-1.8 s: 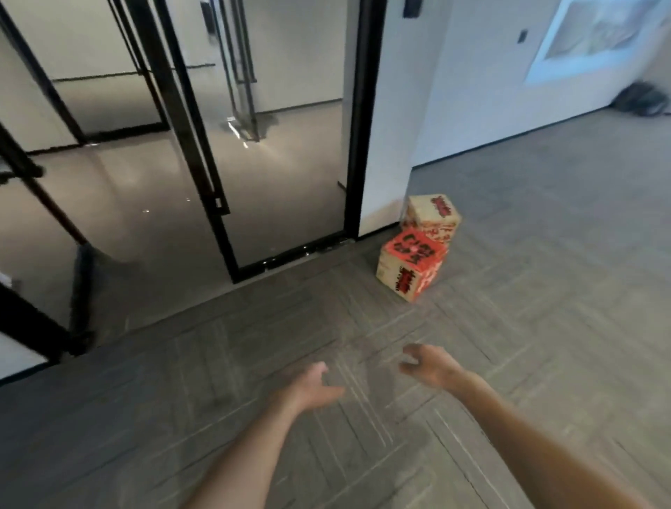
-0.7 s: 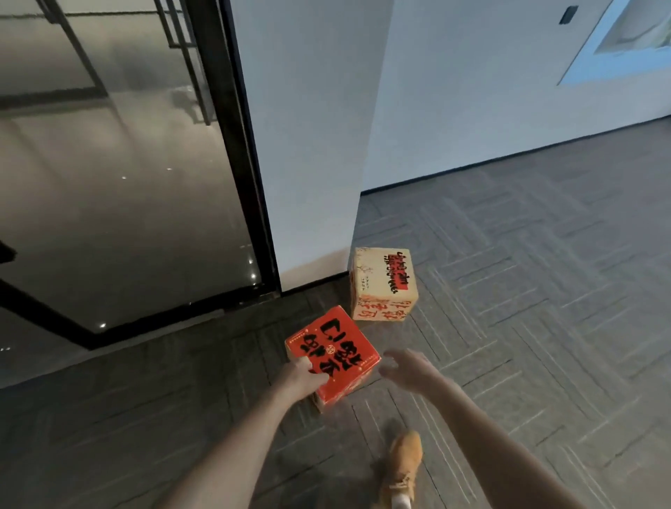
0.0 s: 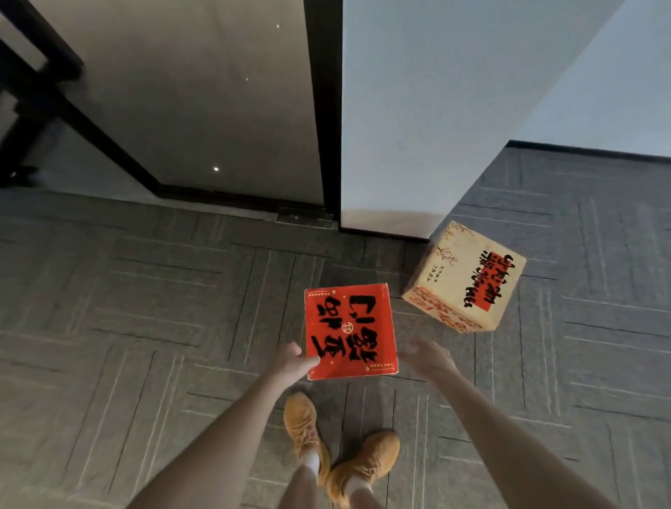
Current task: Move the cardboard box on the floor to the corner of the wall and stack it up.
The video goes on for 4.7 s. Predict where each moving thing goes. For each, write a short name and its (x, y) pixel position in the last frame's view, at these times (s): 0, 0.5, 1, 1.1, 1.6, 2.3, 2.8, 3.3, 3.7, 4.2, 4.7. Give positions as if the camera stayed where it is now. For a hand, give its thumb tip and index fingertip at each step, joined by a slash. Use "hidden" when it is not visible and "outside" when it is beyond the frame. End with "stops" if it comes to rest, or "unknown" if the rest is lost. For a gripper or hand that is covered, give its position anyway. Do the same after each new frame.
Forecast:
red and gold cardboard box with 新年快乐 lettering: (350, 331) (350, 331) (350, 338) (350, 337) (333, 328) outside hidden hidden hidden hidden hidden
left hand: (319, 359)/(301, 361) (327, 336)/(317, 334) (331, 332)/(323, 326) (331, 333)/(324, 328) (308, 327)/(301, 319) outside unknown
right hand: (397, 351)/(407, 347) (375, 329)/(383, 325) (366, 326)/(381, 314) (366, 326)/(378, 314) (348, 313)/(357, 297) outside unknown

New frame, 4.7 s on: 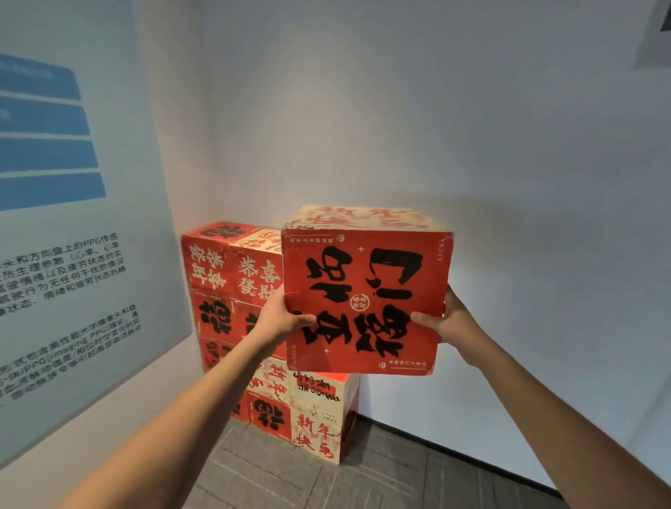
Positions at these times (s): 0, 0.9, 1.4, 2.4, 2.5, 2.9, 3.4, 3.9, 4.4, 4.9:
red and gold cardboard box with 新年快乐 lettering: (365, 294) (345, 269) (337, 279) (333, 313) (333, 315) (333, 316) (334, 298) (326, 299) stops
left hand: (318, 321)/(306, 290) (321, 302)/(310, 294) (315, 317)/(306, 311) (311, 353)/(305, 351) (311, 354)/(304, 354) (311, 358)/(304, 355) (309, 319)/(299, 327) (298, 316)/(290, 323) stops
right hand: (408, 310)/(423, 281) (367, 294)/(377, 282) (356, 315)/(359, 308) (351, 351)/(354, 349) (350, 352)/(353, 349) (348, 353)/(354, 348) (360, 318)/(368, 325) (351, 325)/(356, 325) stops

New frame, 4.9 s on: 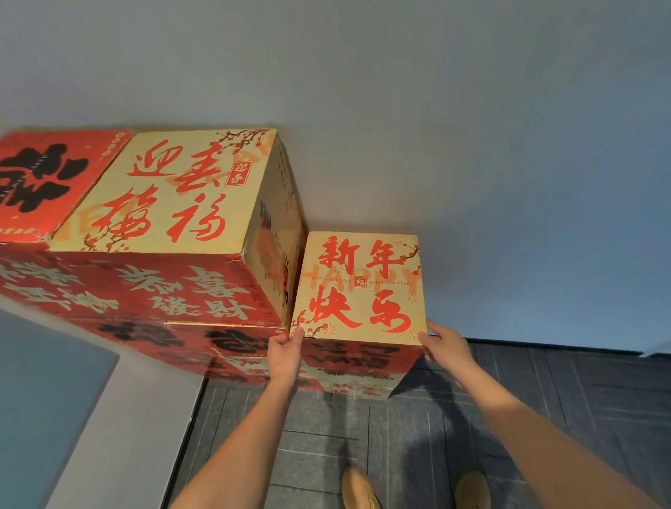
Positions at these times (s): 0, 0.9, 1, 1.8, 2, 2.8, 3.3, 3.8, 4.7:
red and gold cardboard box with 新年快乐 lettering: (360, 302) (361, 330) stops
left hand: (301, 329)/(293, 342) outside outside unknown
right hand: (421, 333)/(422, 318) outside outside unknown

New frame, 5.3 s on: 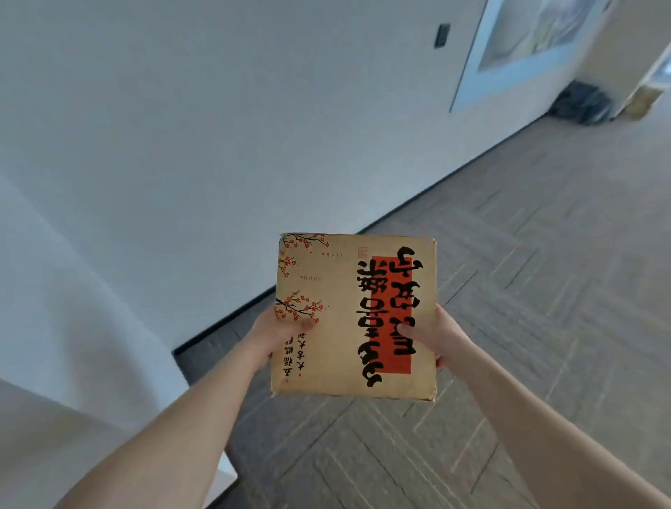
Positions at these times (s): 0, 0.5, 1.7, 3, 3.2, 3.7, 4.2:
gold and red cardboard box with plum blossoms and black calligraphy: (355, 316) outside hidden hidden hidden hidden hidden

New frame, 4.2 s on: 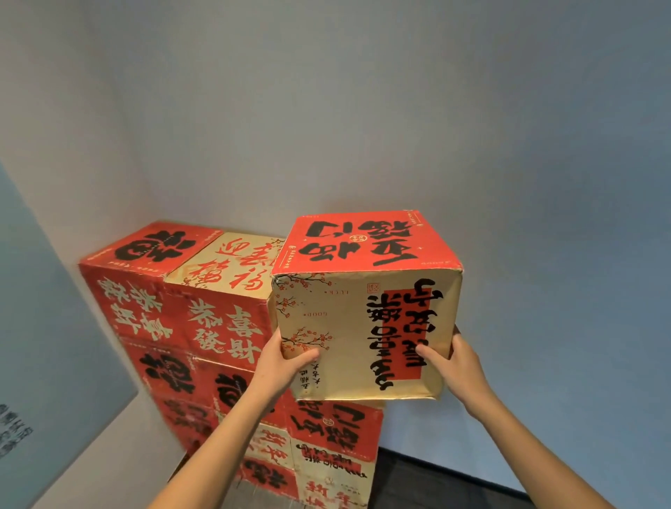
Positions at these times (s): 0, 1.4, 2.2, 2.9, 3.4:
gold and red cardboard box with plum blossoms and black calligraphy: (366, 306) (355, 321) (356, 318) (335, 313) (335, 310)
left hand: (321, 353)/(303, 328) (318, 371)/(301, 355) (296, 344)/(289, 336) (275, 322)/(268, 319) (275, 322)/(268, 322)
right hand: (416, 347)/(429, 337) (391, 374)/(399, 369) (404, 339)/(423, 310) (381, 340)/(385, 325) (377, 341)/(386, 319)

